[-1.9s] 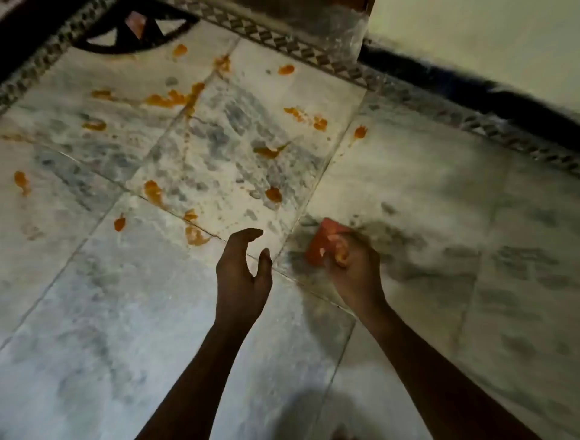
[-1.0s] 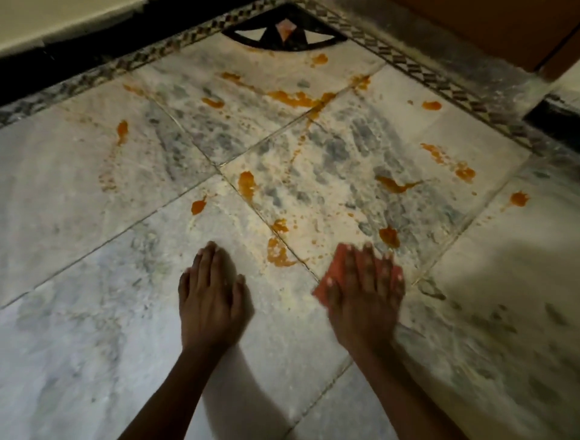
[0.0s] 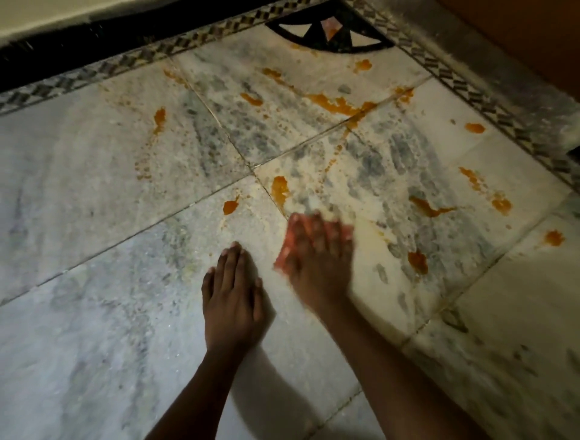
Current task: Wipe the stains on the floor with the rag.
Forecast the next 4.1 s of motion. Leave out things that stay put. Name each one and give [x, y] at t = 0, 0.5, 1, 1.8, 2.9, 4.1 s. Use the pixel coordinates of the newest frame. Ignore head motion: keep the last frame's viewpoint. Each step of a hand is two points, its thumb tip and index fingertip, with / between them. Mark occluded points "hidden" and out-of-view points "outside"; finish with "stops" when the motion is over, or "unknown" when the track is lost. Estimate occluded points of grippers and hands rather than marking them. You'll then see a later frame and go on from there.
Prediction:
orange-red cloth rag: [313, 245] [297, 257] [312, 236] [345, 258] [265, 197] [270, 200]
left hand: [254, 281]/[240, 251] [251, 286]/[238, 252] [251, 285]/[238, 251] [204, 236]/[183, 214] [190, 213]/[175, 193] [185, 222]/[179, 198]
right hand: [292, 251]/[303, 219] [280, 268]/[287, 233] [291, 244]/[304, 210] [325, 269]/[338, 236] [242, 203]/[256, 177] [247, 207]/[258, 180]

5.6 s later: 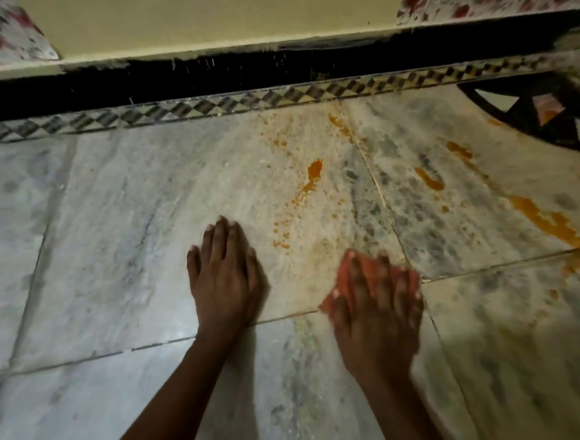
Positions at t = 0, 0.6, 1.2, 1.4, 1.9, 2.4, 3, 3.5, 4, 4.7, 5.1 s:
orange-red cloth rag: [370, 286] [321, 214] [289, 222] [325, 242] [320, 241] [342, 219] [300, 200] [282, 242] [309, 230] [272, 271] [269, 289]
left hand: [247, 250]/[230, 223] [239, 253]/[228, 219] [240, 249]/[228, 219] [228, 242]/[228, 210] [219, 226]/[213, 196] stops
right hand: [341, 295]/[360, 258] [288, 214]/[306, 187] [262, 233]/[268, 203] [299, 255]/[308, 219] [293, 254]/[307, 221] [311, 223]/[335, 198] [272, 204]/[299, 172] [290, 216]/[286, 210] [276, 225]/[293, 198] [244, 284]/[238, 247] [270, 264]/[270, 260]

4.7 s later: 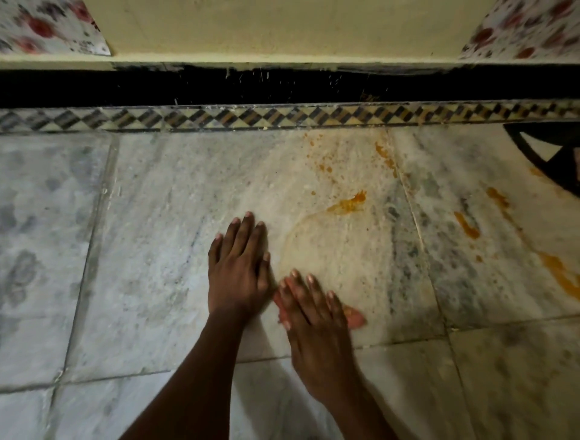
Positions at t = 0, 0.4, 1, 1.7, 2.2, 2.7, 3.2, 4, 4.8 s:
orange-red cloth rag: [315, 308] [309, 323] [327, 308] [332, 235] [338, 218] [344, 205] [338, 203] [371, 218] [339, 230]
left hand: [264, 254]/[258, 221] [265, 254]/[258, 221] [265, 254]/[258, 222] [265, 254]/[258, 221] [265, 254]/[258, 220] [264, 254]/[259, 220] [264, 254]/[259, 221] [265, 257]/[260, 225] [261, 180]/[257, 154]
right hand: [288, 318]/[284, 280] [313, 300]/[313, 295] [378, 253]/[385, 237] [304, 241]/[317, 213] [311, 226]/[322, 201] [317, 209]/[331, 184] [311, 211]/[323, 183] [345, 217]/[353, 194] [324, 243]/[312, 223]

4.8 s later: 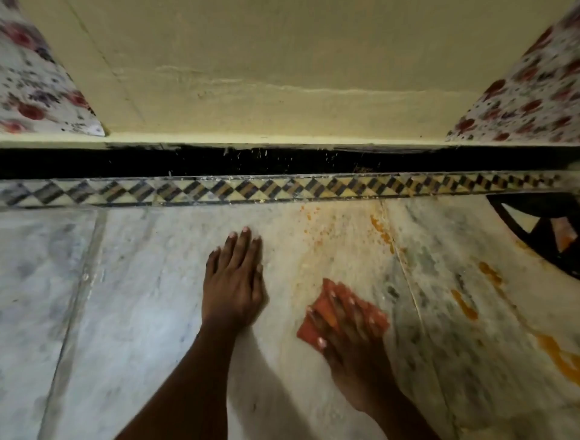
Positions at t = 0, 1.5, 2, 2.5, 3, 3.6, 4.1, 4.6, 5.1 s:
orange-red cloth rag: [341, 318] [318, 241] [308, 228] [291, 221] [314, 201] [316, 221] [369, 236] [385, 260] [412, 303]
right hand: [325, 335]/[312, 308] [296, 253]/[302, 222] [288, 242]/[294, 210] [268, 237]/[275, 205] [293, 207]/[307, 182] [290, 232]/[303, 200] [349, 235]/[363, 213] [360, 255]/[381, 233] [384, 290]/[407, 273]

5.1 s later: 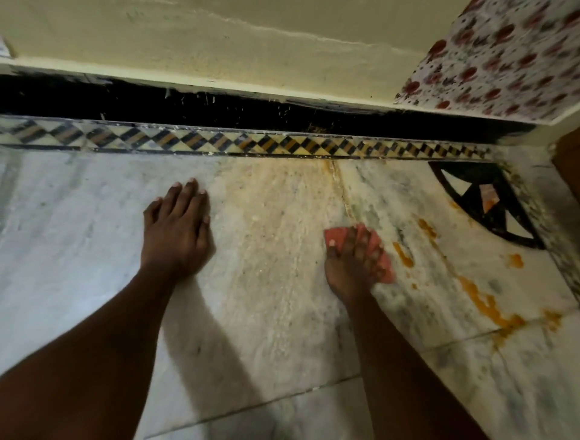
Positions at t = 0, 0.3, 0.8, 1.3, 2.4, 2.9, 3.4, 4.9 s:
orange-red cloth rag: [358, 253] [350, 308] [347, 323] [402, 391] outside outside outside outside
left hand: [208, 218]/[203, 189] [207, 218]/[202, 189] [216, 238]/[213, 212] [311, 340]/[294, 296] outside/[382, 434] outside outside outside
right hand: [332, 242]/[355, 227] [331, 317]/[337, 290] [322, 335]/[332, 297] [378, 407]/[383, 364] outside/[462, 424] outside outside outside

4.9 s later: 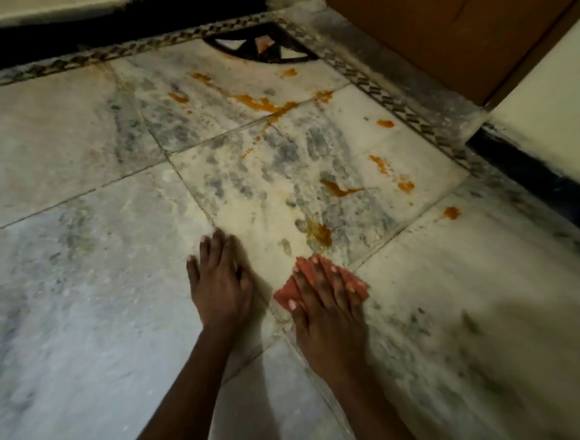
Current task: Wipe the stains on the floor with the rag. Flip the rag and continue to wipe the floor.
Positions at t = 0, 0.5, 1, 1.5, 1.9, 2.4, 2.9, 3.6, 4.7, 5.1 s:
orange-red cloth rag: [320, 287] [355, 298] [396, 297] [395, 287] [353, 306] [375, 314] [417, 336] [389, 362] [416, 356] [417, 344]
left hand: [243, 269]/[230, 238] [259, 276]/[251, 242] [266, 279]/[254, 244] [267, 278]/[255, 245] [268, 277]/[253, 245] [347, 335]/[344, 299] [383, 347]/[384, 336] [377, 278]/[355, 272] [398, 327]/[395, 311] [380, 331]/[388, 322]
right hand: [297, 300]/[302, 268] [331, 310]/[337, 278] [366, 300]/[382, 272] [371, 293]/[379, 268] [374, 282]/[364, 282] [387, 286]/[372, 286] [438, 296]/[405, 315] [391, 331]/[367, 345] [454, 317]/[454, 306] [430, 332]/[433, 329]

